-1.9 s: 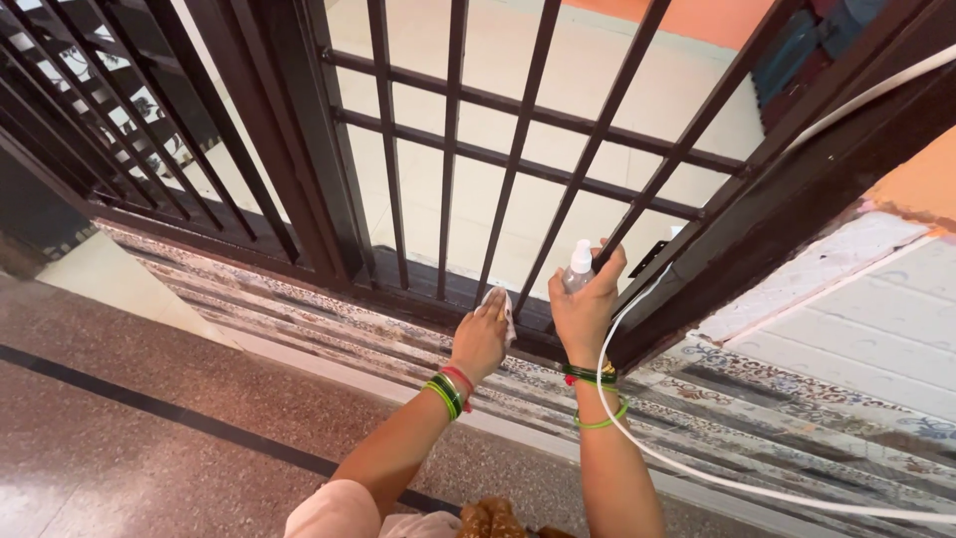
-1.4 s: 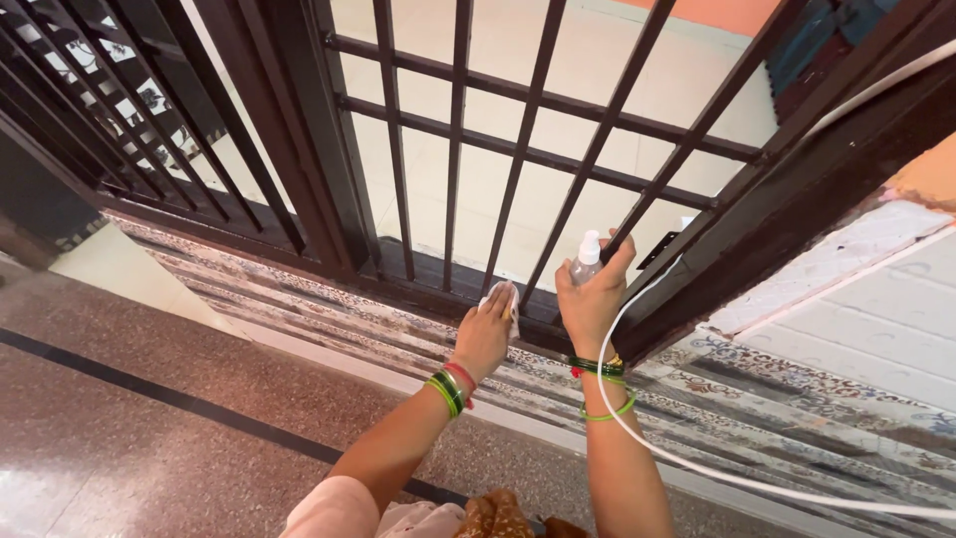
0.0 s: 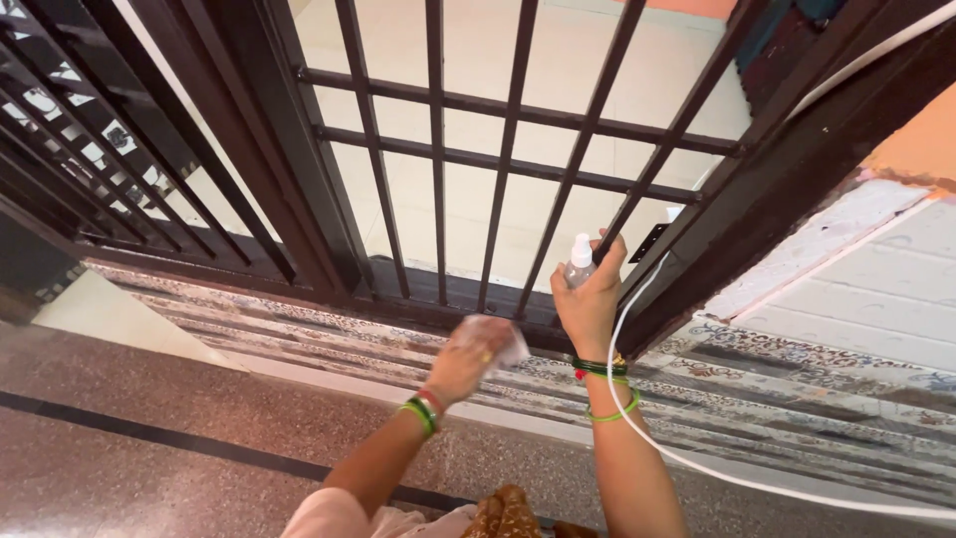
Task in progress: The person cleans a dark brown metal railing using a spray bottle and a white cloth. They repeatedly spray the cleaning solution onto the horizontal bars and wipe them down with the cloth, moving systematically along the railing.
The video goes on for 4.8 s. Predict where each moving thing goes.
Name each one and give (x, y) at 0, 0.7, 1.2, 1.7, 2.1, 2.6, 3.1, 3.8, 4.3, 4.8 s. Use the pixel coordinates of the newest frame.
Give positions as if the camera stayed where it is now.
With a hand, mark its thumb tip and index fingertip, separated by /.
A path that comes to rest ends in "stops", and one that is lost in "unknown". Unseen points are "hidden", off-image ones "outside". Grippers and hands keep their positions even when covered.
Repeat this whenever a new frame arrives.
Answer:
small clear spray bottle: (580, 265) (566, 329) (492, 356) (473, 351) (415, 350) (291, 205) (392, 211) (387, 207) (392, 208) (402, 222)
white cloth: (493, 339) (478, 333) (478, 336) (466, 328) (490, 316) (402, 294) (492, 337) (552, 403) (540, 344) (483, 292)
left hand: (484, 354)/(504, 324) (478, 352)/(497, 309) (466, 391)/(491, 356) (460, 373)/(484, 346) (407, 361)/(420, 336) (317, 226)/(307, 186) (394, 230)/(408, 194) (394, 221)/(400, 197) (404, 222)/(402, 199) (422, 230)/(401, 211)
right hand: (559, 267)/(604, 228) (551, 309)/(586, 301) (502, 348)/(505, 343) (479, 338)/(473, 322) (480, 328)/(495, 311) (373, 318)/(391, 278) (487, 352)/(487, 319) (573, 376)/(566, 371) (506, 357)/(530, 329) (429, 322)/(450, 275)

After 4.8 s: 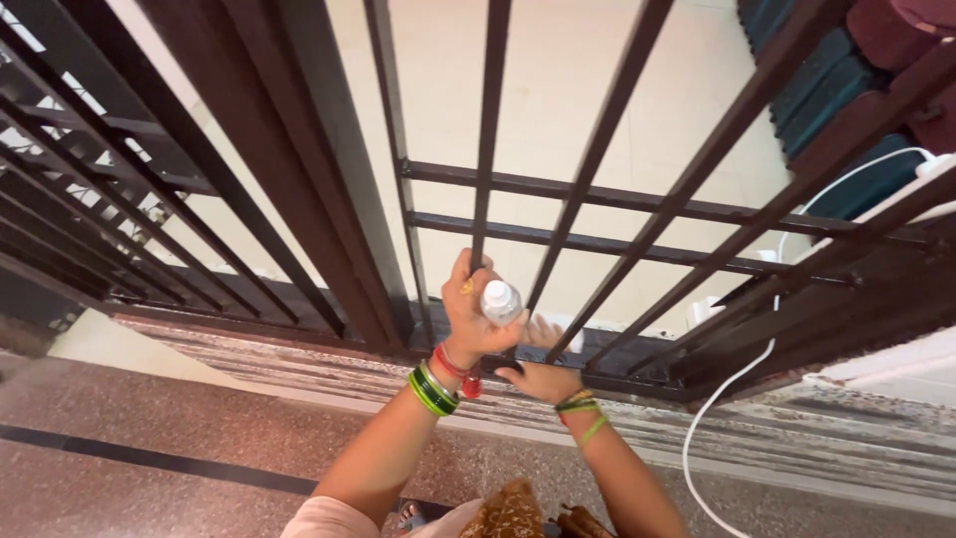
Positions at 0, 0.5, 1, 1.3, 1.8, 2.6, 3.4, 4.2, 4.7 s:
white cloth: (553, 336) (493, 350) (615, 348) (546, 353) (691, 425) (680, 401) (690, 372) (732, 307) (655, 359)
right hand: (499, 372)/(515, 319) (459, 365)/(468, 332) (576, 364)/(593, 337) (537, 379)/(527, 343) (683, 437)/(705, 405) (665, 415)/(673, 373) (703, 364)/(691, 355) (748, 306)/(797, 301) (657, 372)/(693, 357)

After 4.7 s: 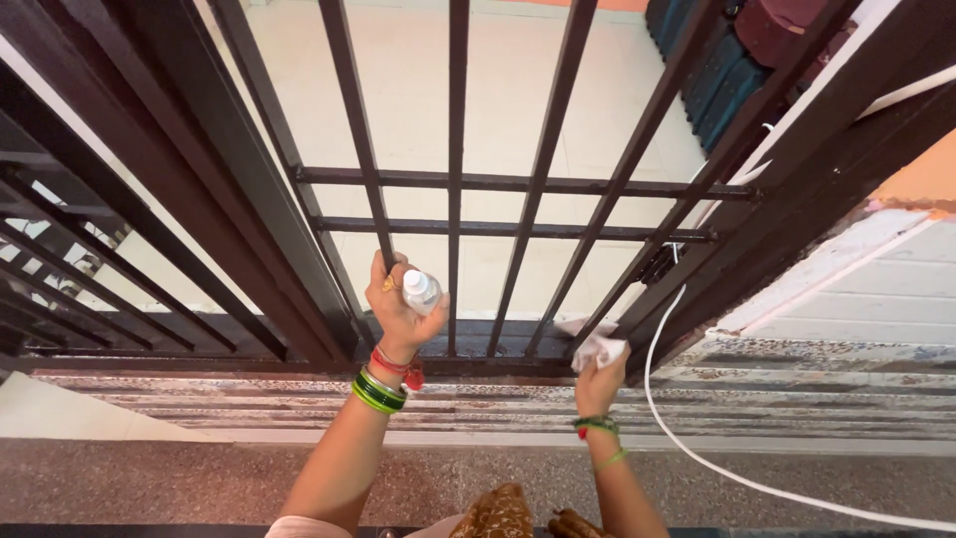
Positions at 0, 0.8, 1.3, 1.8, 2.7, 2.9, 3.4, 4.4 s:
white cloth: (595, 344) (593, 315) (581, 371) (592, 288) (507, 359) (508, 301) (503, 326) (581, 348)
right hand: (598, 356)/(627, 338) (609, 308)/(601, 303) (581, 374)/(584, 363) (599, 297)/(592, 277) (502, 373)/(506, 346) (511, 314)/(491, 319) (505, 327)/(495, 316) (552, 370)/(575, 322)

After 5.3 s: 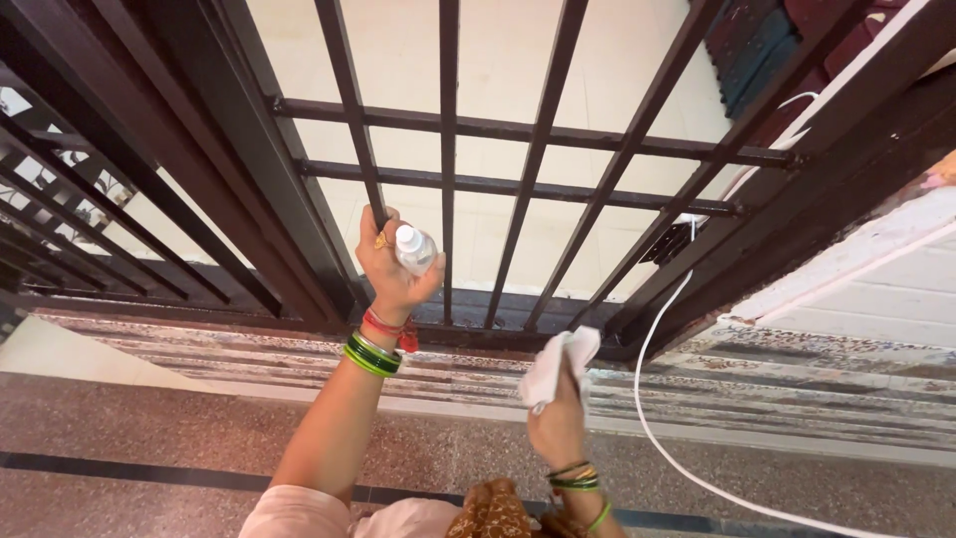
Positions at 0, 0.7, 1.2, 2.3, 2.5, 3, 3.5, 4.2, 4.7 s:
small clear spray bottle: (415, 250) (412, 244) (417, 246) (419, 252) (416, 267) (294, 268) (299, 269) (256, 272) (262, 267)
white cloth: (557, 368) (550, 330) (553, 324) (509, 329) (508, 331) (539, 269) (499, 320) (508, 242) (464, 323)
left hand: (443, 253)/(419, 234) (441, 251)/(414, 228) (446, 251)/(419, 233) (443, 262)/(420, 232) (436, 278)/(427, 240) (320, 286)/(321, 258) (324, 283)/(322, 270) (283, 270)/(283, 252) (284, 268)/(285, 251)
right hand: (538, 388)/(555, 344) (524, 345)/(550, 305) (528, 348)/(551, 303) (493, 349)/(507, 302) (492, 351)/(511, 304) (529, 281)/(517, 258) (495, 317)/(493, 309) (500, 244)/(501, 227) (463, 316)/(457, 309)

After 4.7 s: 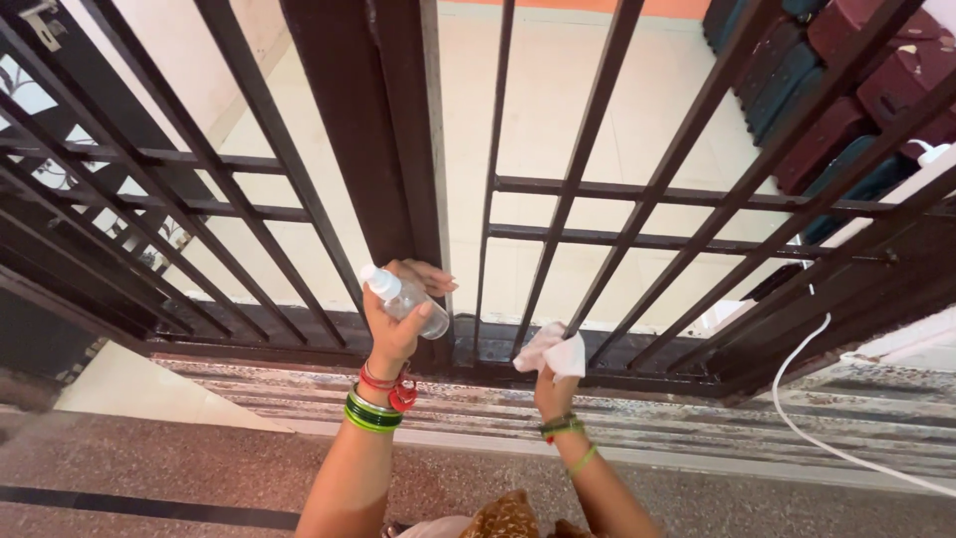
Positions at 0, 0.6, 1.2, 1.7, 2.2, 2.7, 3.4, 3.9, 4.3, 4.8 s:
white cloth: (551, 351) (540, 286) (507, 354) (490, 286) (485, 325) (511, 378) (514, 280) (510, 379) (596, 274) (555, 351)
right hand: (551, 345)/(542, 337) (534, 304)/(535, 270) (508, 361)/(513, 340) (491, 300)/(499, 259) (476, 327)/(474, 310) (514, 386)/(527, 352) (504, 300)/(517, 260) (516, 407)/(511, 366) (575, 314)/(623, 268) (545, 363)/(567, 333)

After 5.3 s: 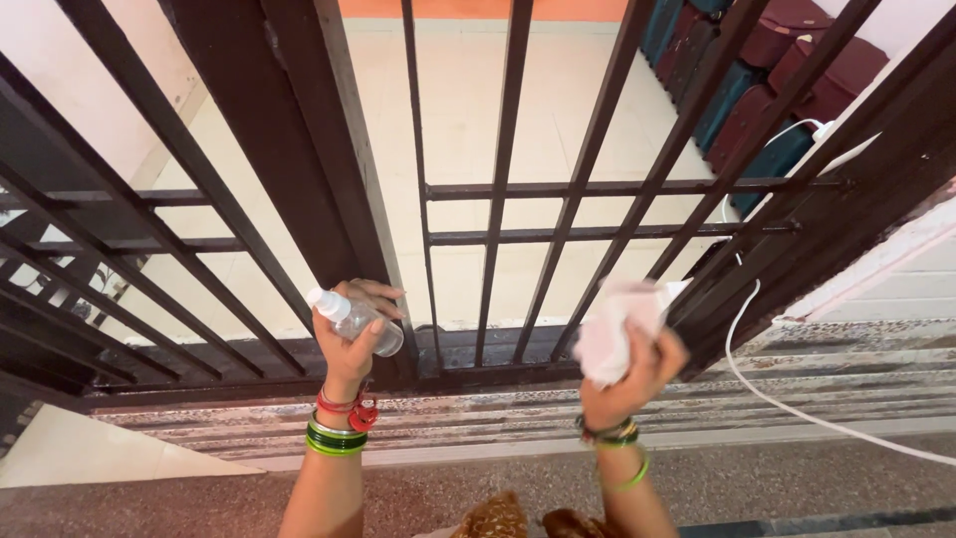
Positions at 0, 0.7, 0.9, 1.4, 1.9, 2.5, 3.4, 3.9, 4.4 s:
small clear spray bottle: (358, 321) (356, 324) (353, 322) (350, 325) (349, 319) (348, 319) (339, 317) stops
white cloth: (620, 326) (560, 353) (572, 361) (678, 258) (591, 356) (760, 218) (687, 354) (755, 241) (655, 327)
left hand: (383, 318)/(374, 305) (380, 321)/(371, 308) (377, 318)/(369, 302) (376, 322)/(368, 309) (375, 317)/(366, 304) (374, 315)/(365, 303) (366, 314)/(357, 301) stops
right hand: (591, 336)/(630, 325) (564, 370)/(555, 339) (575, 386)/(568, 352) (624, 268)/(693, 248) (570, 381)/(602, 348) (684, 240)/(714, 213) (653, 360)/(685, 343) (739, 252)/(764, 241) (647, 339)/(661, 324)

